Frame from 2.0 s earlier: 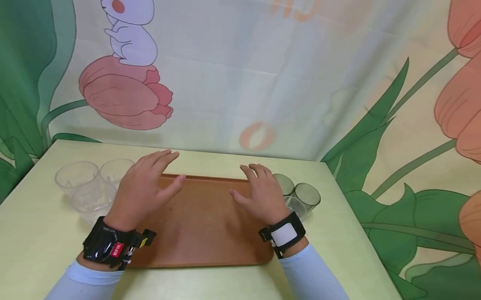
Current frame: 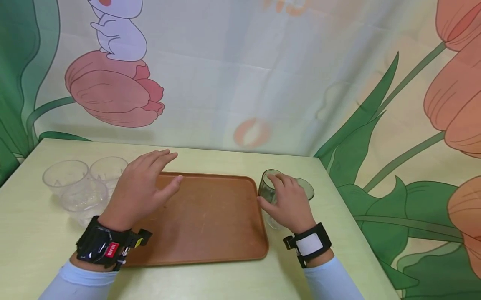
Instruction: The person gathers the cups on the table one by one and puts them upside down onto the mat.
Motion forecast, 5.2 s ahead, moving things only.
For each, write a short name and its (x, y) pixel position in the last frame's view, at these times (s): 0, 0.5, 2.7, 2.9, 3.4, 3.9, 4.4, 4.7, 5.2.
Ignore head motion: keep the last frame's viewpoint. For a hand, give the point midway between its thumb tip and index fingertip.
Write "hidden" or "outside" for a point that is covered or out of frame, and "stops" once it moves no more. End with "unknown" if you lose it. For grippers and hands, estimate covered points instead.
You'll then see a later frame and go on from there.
right hand: (256, 183) (262, 186) (266, 192) (266, 193) (265, 193) (266, 196) stops

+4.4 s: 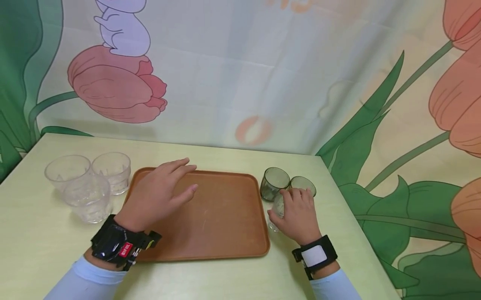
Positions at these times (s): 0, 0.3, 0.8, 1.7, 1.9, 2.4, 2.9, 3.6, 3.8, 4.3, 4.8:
clear faceted glass cup: (282, 211) (281, 211) (281, 211) (280, 206) (278, 204) (272, 199) (265, 197) (256, 194) (253, 192) (245, 188) (238, 186)
right hand: (267, 195) (267, 195) (267, 196) (266, 190) (264, 189) (259, 185) (252, 182) (245, 178) (242, 177) (235, 174) (230, 172)

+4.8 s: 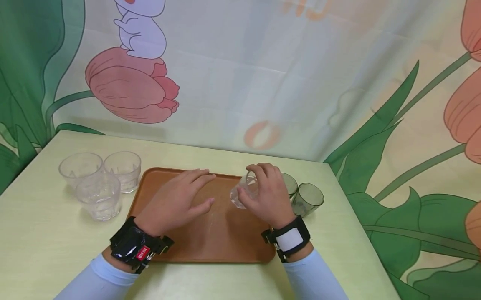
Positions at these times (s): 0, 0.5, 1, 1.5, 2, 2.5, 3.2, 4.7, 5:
clear faceted glass cup: (247, 190) (241, 187) (235, 186) (228, 187) (224, 186) (223, 186) (222, 187) stops
right hand: (238, 175) (234, 173) (230, 172) (224, 172) (221, 173) (221, 172) (221, 172) (220, 182) (220, 182)

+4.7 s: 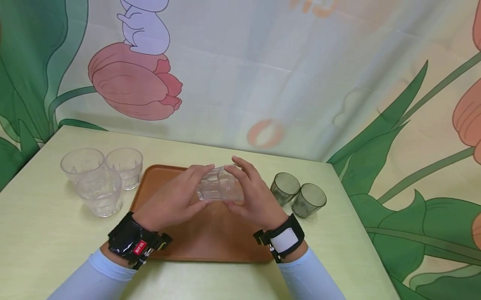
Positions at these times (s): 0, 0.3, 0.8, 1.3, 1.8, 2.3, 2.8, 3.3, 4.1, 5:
clear faceted glass cup: (221, 184) (221, 184) (221, 183) (222, 182) (222, 183) (220, 183) (218, 182) (219, 184) (217, 183) (212, 180)
right hand: (222, 181) (222, 182) (223, 181) (224, 179) (225, 178) (226, 178) (231, 179) (245, 186) (257, 202) (258, 205)

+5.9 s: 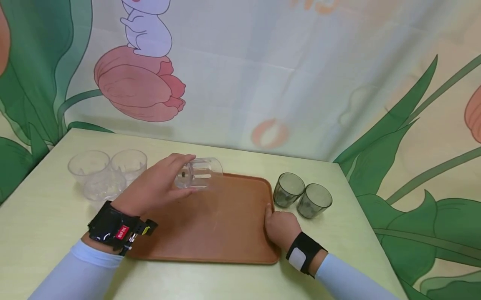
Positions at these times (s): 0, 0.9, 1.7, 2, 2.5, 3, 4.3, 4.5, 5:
clear faceted glass cup: (198, 174) (183, 167) (176, 172) (175, 173) (172, 175) (171, 175) stops
left hand: (195, 171) (183, 163) (180, 165) (181, 165) (178, 166) (179, 166) (180, 164) (179, 164) (184, 160)

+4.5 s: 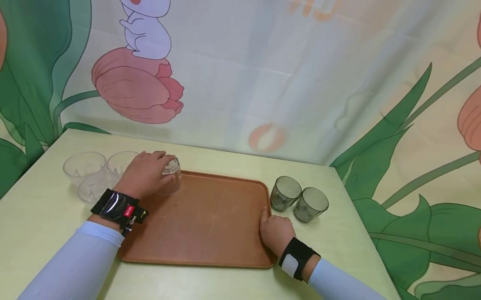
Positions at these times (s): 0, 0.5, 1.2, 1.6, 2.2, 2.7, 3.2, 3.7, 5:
left hand: (177, 166) (181, 163) (196, 165) (203, 169) (203, 170) (201, 168) (202, 169) (204, 172) (205, 172)
right hand: (257, 208) (258, 208) (258, 208) (258, 208) (258, 207) (260, 206) (250, 177) (242, 170) (232, 174)

